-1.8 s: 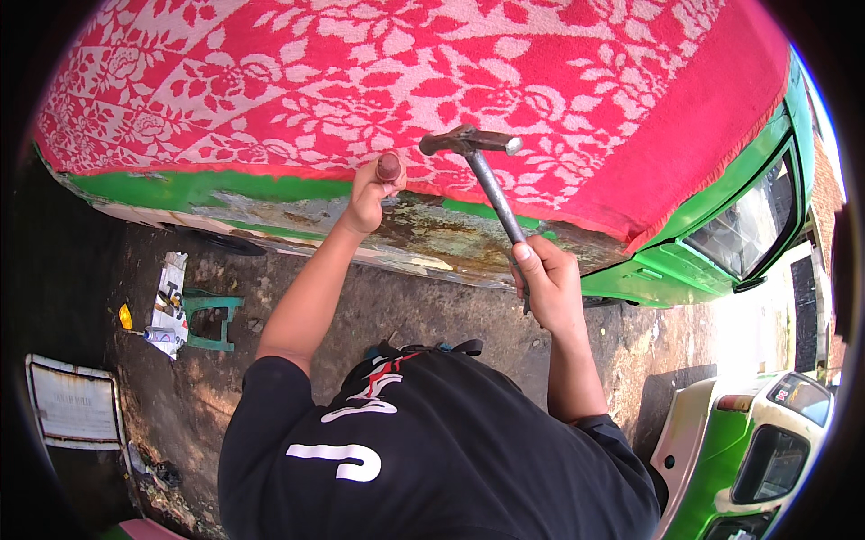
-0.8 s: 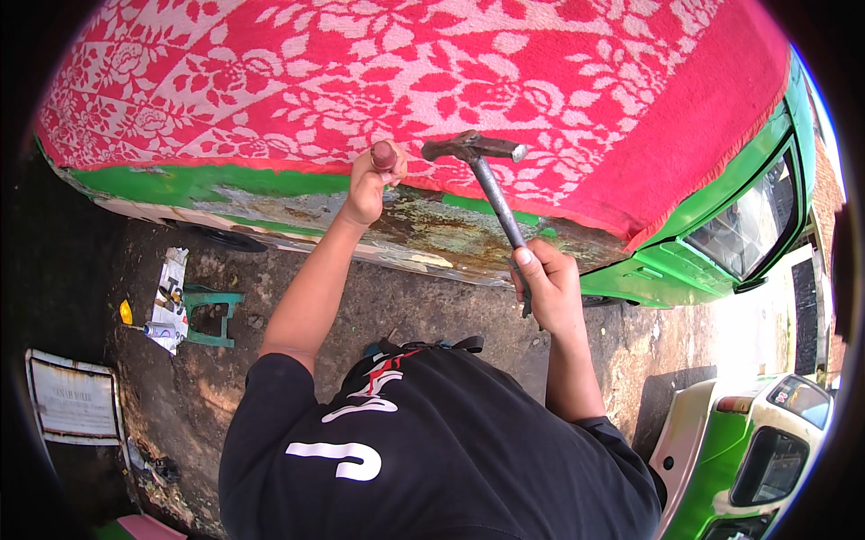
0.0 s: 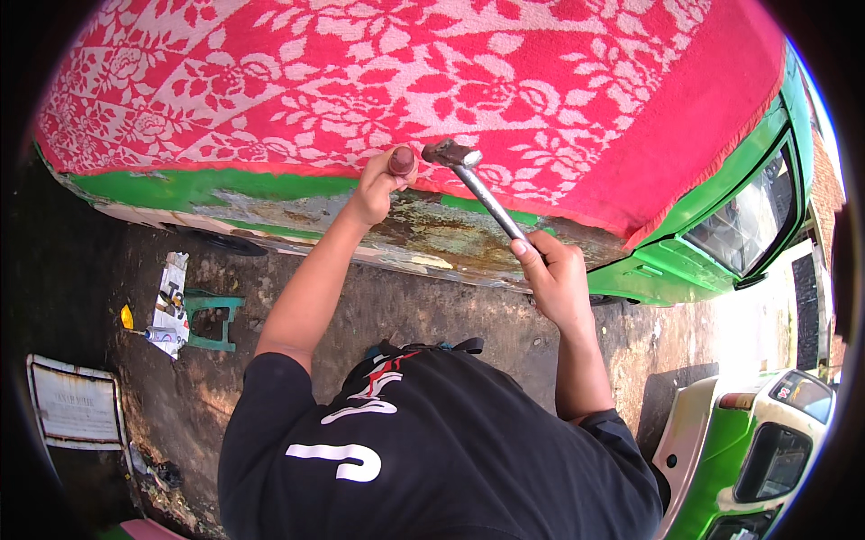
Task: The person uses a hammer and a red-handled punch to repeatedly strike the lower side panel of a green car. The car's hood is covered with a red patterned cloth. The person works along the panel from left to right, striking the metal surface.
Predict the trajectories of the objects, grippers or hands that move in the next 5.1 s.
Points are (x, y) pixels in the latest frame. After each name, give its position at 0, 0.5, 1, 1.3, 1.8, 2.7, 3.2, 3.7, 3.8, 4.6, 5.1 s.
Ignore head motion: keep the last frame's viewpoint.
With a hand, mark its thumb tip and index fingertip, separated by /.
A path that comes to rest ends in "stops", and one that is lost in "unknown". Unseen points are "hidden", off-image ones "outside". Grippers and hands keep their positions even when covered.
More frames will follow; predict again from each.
metal hammer: (487, 200) (496, 195) (494, 195) (493, 195) (483, 184) (498, 177) (493, 184) (492, 184) (492, 184) (489, 176) (510, 186)
red-handled punch: (401, 165) (384, 175) (365, 167) (381, 167) (389, 159) (369, 144) (364, 149) (360, 146) (357, 148) (395, 157) (382, 159)
left hand: (399, 181)/(405, 179) (387, 192)/(387, 186) (375, 185)/(378, 175) (388, 182)/(389, 173) (394, 180)/(395, 170) (375, 167)/(381, 159) (373, 168)/(378, 160) (371, 166)/(374, 158) (370, 169)/(374, 160) (397, 176)/(400, 167) (386, 175)/(392, 172)
right hand: (516, 240)/(522, 249) (511, 249)/(509, 265) (510, 251)/(506, 272) (511, 252)/(506, 271) (502, 243)/(498, 259) stops

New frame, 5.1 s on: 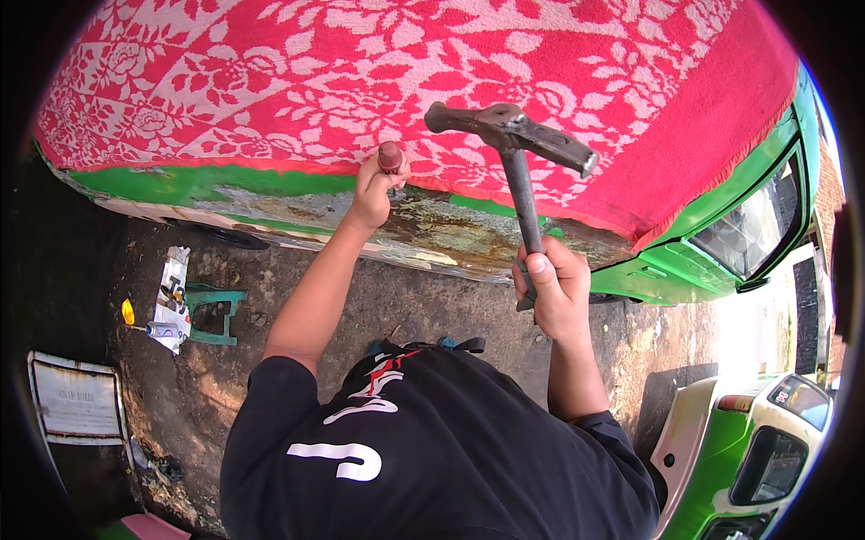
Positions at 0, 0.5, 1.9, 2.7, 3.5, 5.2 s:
metal hammer: (522, 192) (513, 200) (497, 198) (497, 204) (468, 199) (530, 233)
red-handled punch: (389, 159) (376, 161) (374, 165) (373, 168) (387, 168) (445, 248)
left hand: (393, 176)/(399, 173) (386, 178)/(388, 171) (385, 183)/(388, 175) (385, 184)/(387, 176) (396, 183)/(398, 177) (461, 244)/(438, 241)
right hand: (523, 253)/(515, 263) (523, 252)/(515, 273) (507, 259)/(503, 272) (508, 260)/(503, 279) (493, 249)/(501, 265) (534, 281)/(523, 300)

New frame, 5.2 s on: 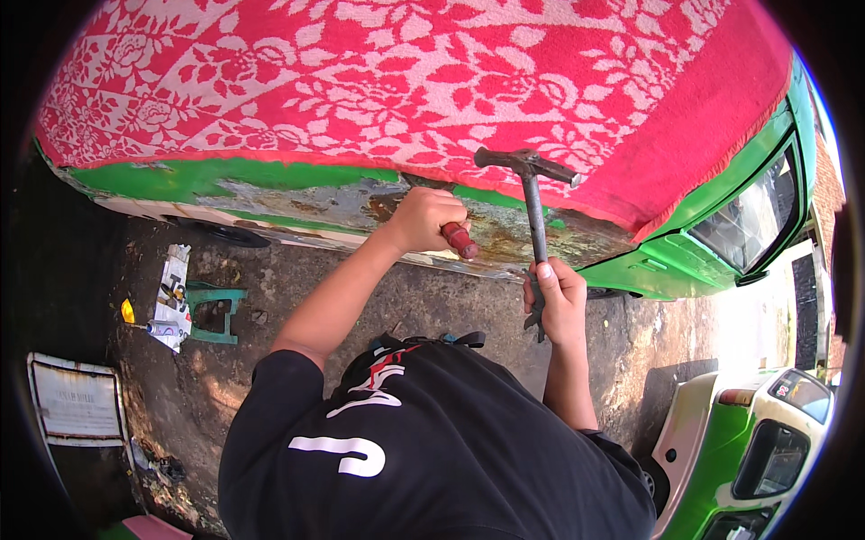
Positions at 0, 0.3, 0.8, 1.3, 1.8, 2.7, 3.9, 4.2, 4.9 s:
metal hammer: (535, 216) (527, 216) (537, 219) (566, 210) (538, 206) (511, 208) (468, 159) (514, 143) (499, 166)
red-handled punch: (451, 232) (448, 225) (447, 180) (439, 159) (442, 227) (399, 222) (397, 140) (392, 137) (374, 142)
left hand: (467, 229)/(445, 226) (461, 220)/(442, 216) (468, 188)/(445, 183) (458, 161)/(447, 163) (461, 209)/(440, 217) (430, 206)/(406, 213) (400, 164)/(401, 158) (399, 164)/(401, 153) (386, 165)/(387, 154)
right hand: (539, 263)/(528, 282) (536, 266)/(526, 279) (544, 270)/(533, 287) (546, 259)/(540, 275) (540, 254)/(528, 272) (521, 255)/(515, 274) (500, 217)/(499, 212) (517, 212)/(502, 219) (516, 222)/(503, 231)

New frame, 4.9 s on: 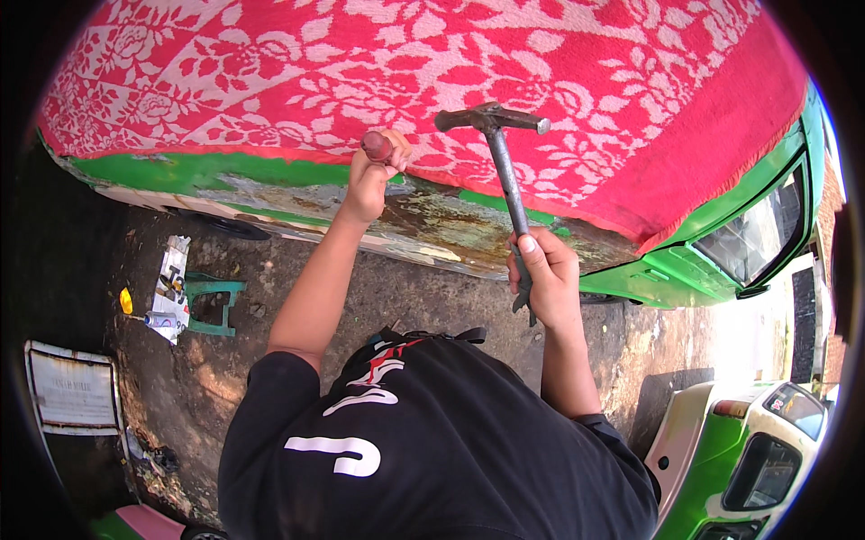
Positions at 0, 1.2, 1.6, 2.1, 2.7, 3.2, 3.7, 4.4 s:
metal hammer: (507, 178) (478, 196) (512, 188) (528, 201) (568, 311) (498, 260) (514, 183) (510, 159)
red-handled punch: (378, 148) (407, 154) (398, 150) (437, 219) (444, 218) (447, 201) (426, 162) (403, 147)
left hand: (391, 173)/(392, 161) (405, 173)/(406, 165) (403, 175)/(405, 165) (442, 220)/(434, 206) (459, 207)/(440, 204) (467, 196)/(442, 193) (444, 167)/(435, 169) (428, 152)/(418, 161)
right hand: (522, 237)/(508, 245) (518, 249)/(510, 254) (528, 253)/(516, 252) (537, 261)/(524, 268) (546, 324)/(535, 315) (523, 298)/(525, 292) (533, 242)/(527, 247) (528, 217)/(524, 239)

